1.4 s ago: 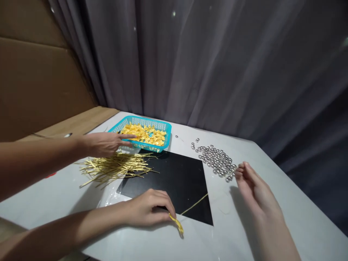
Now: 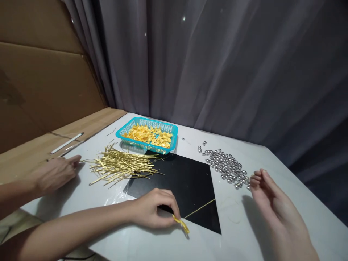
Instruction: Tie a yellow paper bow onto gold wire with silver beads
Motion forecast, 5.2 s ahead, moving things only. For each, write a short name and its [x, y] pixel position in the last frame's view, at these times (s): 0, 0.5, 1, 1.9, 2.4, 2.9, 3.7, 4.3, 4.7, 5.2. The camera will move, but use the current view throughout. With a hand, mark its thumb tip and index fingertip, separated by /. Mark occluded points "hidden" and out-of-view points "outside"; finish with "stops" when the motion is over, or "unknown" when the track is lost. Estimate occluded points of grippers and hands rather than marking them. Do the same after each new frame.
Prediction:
yellow bow: [183, 225] [181, 229] [172, 217] [170, 212] [170, 212] [170, 212] [170, 212] [170, 212] [168, 221] [168, 218]
gold thread with needle: [209, 203] [210, 203] [211, 204] [194, 203] [192, 202] [189, 202] [189, 206] [187, 209] [188, 190] [201, 193]
silver bead: hidden hidden hidden hidden hidden [195, 185] [190, 192] [182, 196] [172, 203] [177, 208]
left hand: [180, 223]/[178, 224] [178, 222]/[185, 229] [172, 208]/[178, 220] [178, 190]/[176, 193] [177, 190]/[177, 193] [179, 195]/[180, 194] [180, 196]/[172, 193] [179, 194]/[173, 193] [173, 220]/[174, 206] [176, 221]/[173, 212]
right hand: [259, 171]/[262, 171] [255, 169]/[256, 170] [243, 171]/[242, 171] [217, 176]/[217, 174] [216, 179]/[216, 179] [193, 183]/[192, 181] [186, 191]/[188, 187] [181, 192]/[182, 193] [206, 179]/[207, 181] [253, 176]/[255, 178]

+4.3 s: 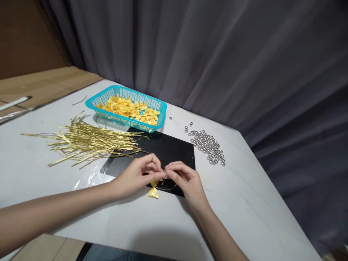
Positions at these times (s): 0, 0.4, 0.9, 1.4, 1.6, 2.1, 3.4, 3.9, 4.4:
yellow bow: [154, 189] [151, 197] [152, 194] [162, 195] [169, 198] [168, 190] [168, 179] stops
gold thread with needle: [173, 187] [176, 169] [188, 172] [201, 176] [205, 183] [207, 183] [178, 187] [167, 185] [167, 185]
silver bead: [165, 172] [154, 178] [159, 183] [170, 192] [177, 196] [170, 187] stops
left hand: [166, 173]/[159, 172] [157, 196]/[159, 184] [160, 196]/[157, 189] [159, 198]/[159, 186] [159, 199]/[160, 187] [164, 219]/[171, 205] [165, 176]/[165, 180] [163, 177]/[161, 178] [163, 177]/[162, 177]
right hand: [168, 171]/[168, 172] [195, 159]/[195, 160] [242, 156]/[242, 157] [261, 149]/[262, 148] [261, 155]/[263, 153] [264, 155]/[264, 156] [178, 173]/[176, 174] [174, 178]/[172, 184] [173, 180]/[172, 186]

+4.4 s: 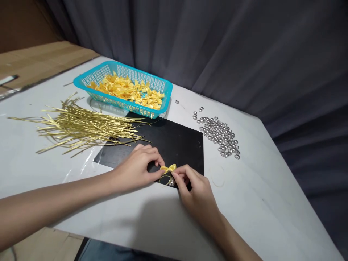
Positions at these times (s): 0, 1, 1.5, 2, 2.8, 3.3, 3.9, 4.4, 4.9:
yellow bow: [169, 169] [170, 168] [171, 168] [172, 169] [174, 173] [175, 169] [173, 166] [166, 154] [160, 134]
gold thread with needle: [169, 179] [165, 181] [168, 180] [169, 178] [169, 178] [171, 175] [169, 175] [164, 168] [154, 154]
silver bead: [171, 183] [171, 183] [171, 183] [171, 183] [171, 183] [171, 183] [164, 192] [158, 193] [148, 182]
left hand: [164, 169]/[163, 169] [165, 168]/[164, 172] [166, 169]/[165, 172] [166, 170]/[166, 172] [165, 176]/[169, 176] [166, 172]/[170, 174] [164, 164]/[167, 166] [158, 151]/[159, 154] [151, 133]/[155, 132]
right hand: [176, 174]/[175, 180] [176, 172]/[175, 182] [173, 177]/[172, 180] [172, 184]/[169, 184] [170, 185]/[169, 189] [172, 175]/[179, 178] [185, 154]/[183, 157] [164, 149]/[165, 148] [154, 127]/[158, 127]

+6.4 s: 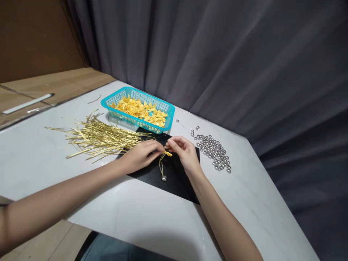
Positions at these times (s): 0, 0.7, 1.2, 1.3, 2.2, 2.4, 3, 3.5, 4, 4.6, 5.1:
yellow bow: [167, 154] [170, 157] [170, 160] [169, 160] [168, 164] [168, 164] [167, 177] [168, 188] [170, 181] [169, 175] [167, 172]
gold thread with needle: [162, 163] [170, 140] [174, 137] [176, 134] [180, 132] [180, 134] [189, 147] [198, 162] [199, 171] [194, 165] [195, 171]
silver bead: [164, 178] [163, 167] [163, 166] [163, 164] [164, 164] [164, 166] hidden hidden hidden hidden [166, 169]
left hand: [162, 153]/[165, 154] [163, 157]/[171, 158] [163, 158]/[171, 160] [163, 158]/[170, 161] [162, 161]/[167, 164] [162, 161]/[168, 165] [167, 182]/[169, 179] [167, 186]/[169, 193] [158, 179]/[163, 184] [167, 182]/[165, 183] [161, 167]/[162, 168]
right hand: [168, 140]/[170, 142] [178, 114]/[179, 116] [189, 99]/[189, 102] [191, 96]/[191, 99] [202, 92]/[202, 93] [202, 92]/[203, 94] [216, 111]/[219, 112] [242, 122]/[244, 123] [228, 125]/[229, 127] [214, 155]/[213, 158] [195, 195]/[197, 202]

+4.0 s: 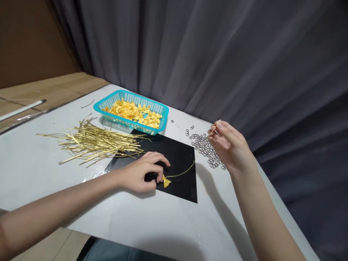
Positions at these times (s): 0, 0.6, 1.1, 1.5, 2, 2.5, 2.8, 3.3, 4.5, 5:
yellow bow: [165, 181] [165, 175] [163, 171] stops
gold thread with needle: [189, 169] [186, 165] [186, 170] [187, 171] [179, 166] stops
gold wire twist tie: hidden hidden hidden hidden [120, 138] [124, 133] [140, 134] [169, 164] [158, 194] [168, 186]
left hand: [153, 180]/[157, 184] [162, 182]/[160, 184] [156, 167]/[157, 168] [118, 128]/[119, 130] [113, 139]/[113, 142] [120, 126]/[121, 129] [134, 137]/[132, 139] [159, 179]/[163, 173] [169, 172]/[168, 170] [168, 177]/[168, 179]
right hand: [215, 124]/[217, 125] [206, 153]/[206, 156] [190, 193]/[192, 199] [189, 179]/[191, 185] [128, 142]/[128, 143] [130, 133]/[128, 136] [149, 131]/[147, 133] [183, 157]/[178, 156] [165, 203]/[158, 195] [172, 174]/[176, 173]

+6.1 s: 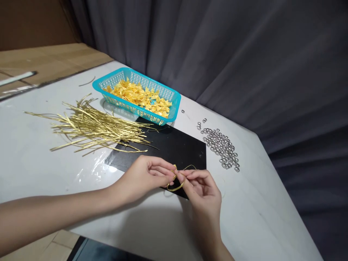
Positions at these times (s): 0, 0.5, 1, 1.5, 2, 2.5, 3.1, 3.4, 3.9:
yellow bow: [174, 168] [174, 168] [174, 168] [174, 168] [174, 168] [169, 168] [174, 169] [174, 175] [174, 179]
gold wire twist tie: [176, 188] [181, 192] [179, 190] [179, 194] [179, 193] [172, 188] [185, 183] [180, 170] [177, 166]
left hand: [176, 179]/[176, 171] [177, 177]/[176, 169] [176, 177]/[171, 166] [169, 183]/[170, 170] [167, 186]/[169, 174] [166, 169]/[168, 166] [168, 172]/[168, 174] [172, 178]/[172, 176] [174, 180]/[178, 177]
right hand: [180, 175]/[190, 179] [181, 175]/[190, 181] [179, 175]/[188, 178] [175, 181]/[180, 175] [174, 183]/[180, 181] [172, 181]/[178, 171] [182, 179]/[181, 175] [179, 168]/[178, 164] [176, 164]/[174, 160]

